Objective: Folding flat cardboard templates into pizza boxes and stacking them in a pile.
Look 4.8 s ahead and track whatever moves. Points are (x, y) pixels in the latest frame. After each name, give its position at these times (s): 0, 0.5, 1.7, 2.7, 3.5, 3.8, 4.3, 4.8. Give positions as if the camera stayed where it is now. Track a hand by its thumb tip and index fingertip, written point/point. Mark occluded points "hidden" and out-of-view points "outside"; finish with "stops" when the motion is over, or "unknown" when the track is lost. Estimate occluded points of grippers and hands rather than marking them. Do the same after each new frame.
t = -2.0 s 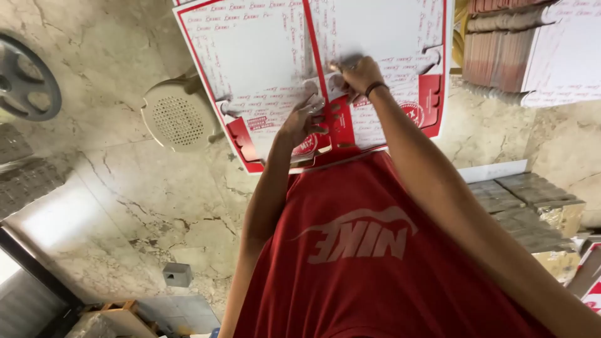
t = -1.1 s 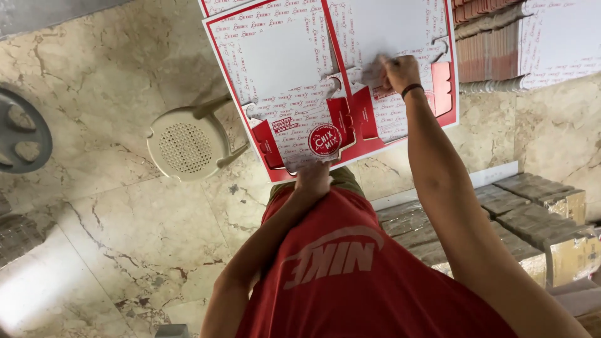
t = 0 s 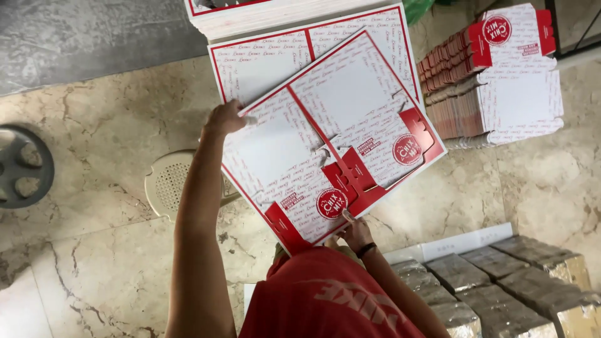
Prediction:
red and white die-cut cardboard sheet (outer frame): (324, 143) (297, 155) (327, 120) (322, 109) (321, 111) (322, 111) (314, 120) (312, 120)
left hand: (249, 122)/(243, 110) (231, 206)/(232, 199) (251, 209)/(245, 195) (407, 142)/(391, 103) (394, 142)/(398, 121) (360, 152)/(386, 132) (336, 160)/(367, 145) (338, 156)/(367, 143)
right hand: (342, 212)/(342, 208) (373, 158)/(367, 152) (427, 160)/(423, 156) (424, 151)/(420, 157) (420, 148)/(427, 149) (430, 147)/(421, 158) (365, 167)/(359, 183) (341, 180)/(334, 189)

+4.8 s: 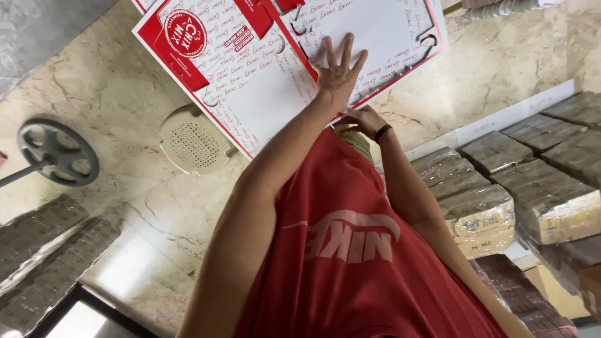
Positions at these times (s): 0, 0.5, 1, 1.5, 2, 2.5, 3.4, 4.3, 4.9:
red and white die-cut cardboard sheet (outer frame): (289, 39) (293, 46) (301, 47) (294, 51) (294, 39) (299, 36) (307, 42) (301, 28) (301, 28)
flat Chix Mix pizza box blank: hidden hidden hidden (352, 9) outside outside outside outside outside
left hand: (331, 79)/(366, 50) (337, 71)/(363, 57) (334, 71)/(373, 54) (334, 75)/(381, 39) (397, 56)/(389, 48) (428, 79)/(416, 75) (395, 119)/(381, 117) outside outside
right hand: (340, 109)/(336, 118) (340, 101)/(338, 117) (348, 91)/(339, 91) (338, 101)/(342, 120) (384, 89)/(382, 89) (500, 27)/(458, 26) (430, 50)/(423, 50) outside outside

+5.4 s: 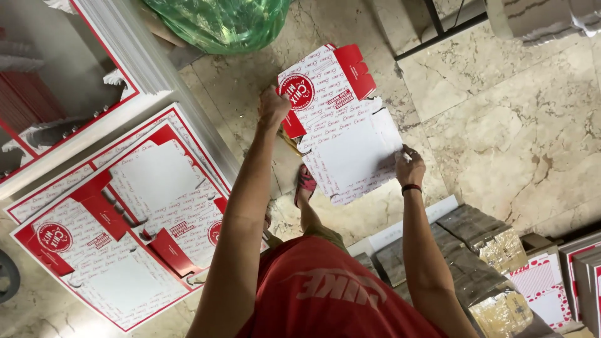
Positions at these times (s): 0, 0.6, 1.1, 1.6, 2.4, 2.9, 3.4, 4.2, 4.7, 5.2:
red and white die-cut cardboard sheet (outer frame): (136, 239) (136, 239) (136, 239) (136, 239) (126, 257) (147, 252) (148, 243) (146, 248) (135, 284) (136, 287)
flat Chix Mix pizza box blank: (341, 122) (342, 121) (344, 123) (290, 195) stops
left hand: (286, 96)/(279, 91) (296, 91)/(275, 78) (335, 173)/(313, 157) (267, 249)/(266, 230) (107, 326)/(98, 314) (162, 267)/(134, 244) (170, 277)/(144, 250) (125, 306)/(135, 277) (110, 292)/(139, 276) (104, 297)/(135, 278)
right hand: (399, 153)/(404, 145) (388, 139)/(396, 134) (397, 142)/(387, 135) (362, 165)/(378, 158) (169, 291)/(179, 291) (183, 285)/(191, 286) (206, 270)/(190, 270) (168, 300)/(174, 295) (121, 320)/(127, 323) (113, 323)/(127, 312)

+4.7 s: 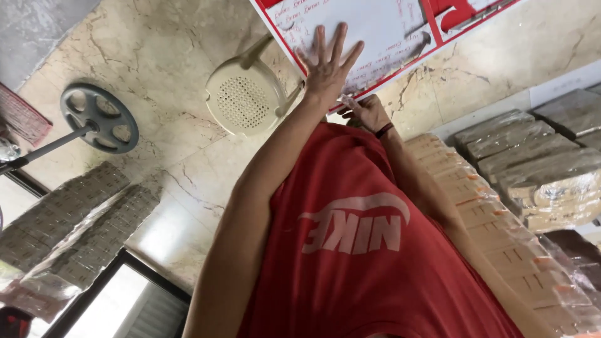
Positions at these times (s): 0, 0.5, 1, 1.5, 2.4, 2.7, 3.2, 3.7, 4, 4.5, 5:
red and white die-cut cardboard sheet (outer frame): (408, 11) (406, 19) (411, 14) outside outside outside outside outside outside outside outside
left hand: (319, 67)/(362, 40) (320, 66)/(364, 38) (329, 67)/(366, 38) (313, 42)/outside (292, 51)/outside (296, 49)/outside (279, 11)/outside (273, 15)/outside (269, 3)/outside outside outside
right hand: (343, 97)/(341, 109) (325, 106)/(336, 99) (326, 104)/(317, 118) (517, 28)/(520, 30) outside outside outside outside outside outside unknown

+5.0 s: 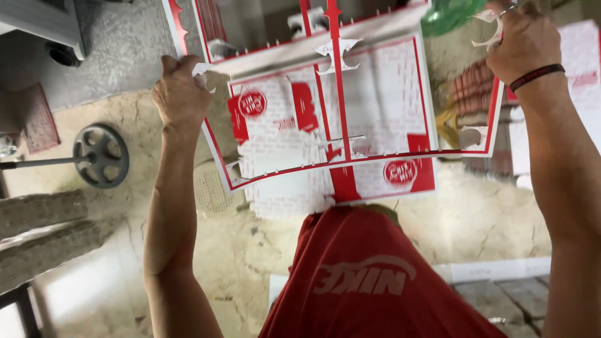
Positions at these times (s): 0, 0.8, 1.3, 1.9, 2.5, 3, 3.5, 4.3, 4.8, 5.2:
red and white die-cut cardboard sheet (outer frame): (336, 52) outside outside outside stops
flat Chix Mix pizza box blank: (280, 146) (280, 146) (280, 146) (280, 146) (284, 149) (286, 140) (286, 146) (294, 159) (296, 175) (424, 154)
left hand: (195, 78)/(201, 67) outside outside outside (266, 192)/(255, 184) (288, 213)/(277, 194) (276, 113)/(262, 86) (248, 115)/(253, 104) (229, 184)/(229, 162) (361, 126)/(370, 102)
right hand: (508, 47)/(490, 8) outside outside outside (322, 191)/(326, 165) (323, 196)/(325, 174) (311, 218)/(309, 222) (330, 203)/(334, 202) (360, 182)/(364, 174) (487, 201)/(493, 196)

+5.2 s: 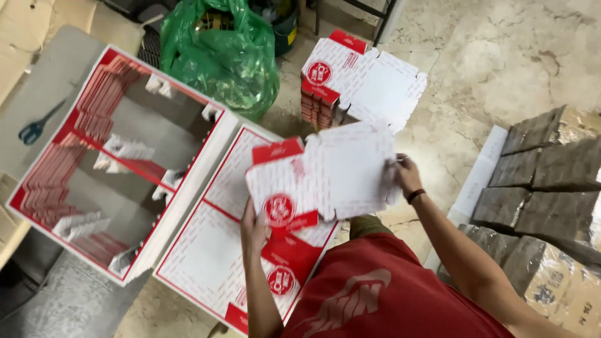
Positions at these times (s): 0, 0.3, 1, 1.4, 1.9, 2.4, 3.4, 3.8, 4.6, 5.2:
flat Chix Mix pizza box blank: (324, 178) (362, 82) (359, 85) (354, 81) (355, 89) stops
printed cardboard sheet with two box templates: (235, 225) (235, 225) (235, 225) (235, 225) (249, 232) (255, 235) (244, 240) stops
left hand: (260, 211)/(251, 191) (304, 74)/(301, 57) (307, 94)/(302, 86) (305, 99)/(287, 72) (249, 320)/(236, 323) (248, 319)/(228, 328) (250, 319)/(236, 325) (249, 322)/(234, 327) (248, 322)/(231, 329) (247, 325)/(229, 331)
right hand: (392, 162)/(392, 155) (426, 101)/(426, 100) (417, 80)/(418, 75) (415, 70)/(426, 58) (343, 188)/(343, 180) (346, 185)/(354, 180) (341, 189)/(348, 180) (341, 188)/(348, 180) (316, 196)/(336, 188) (326, 188)/(334, 174)

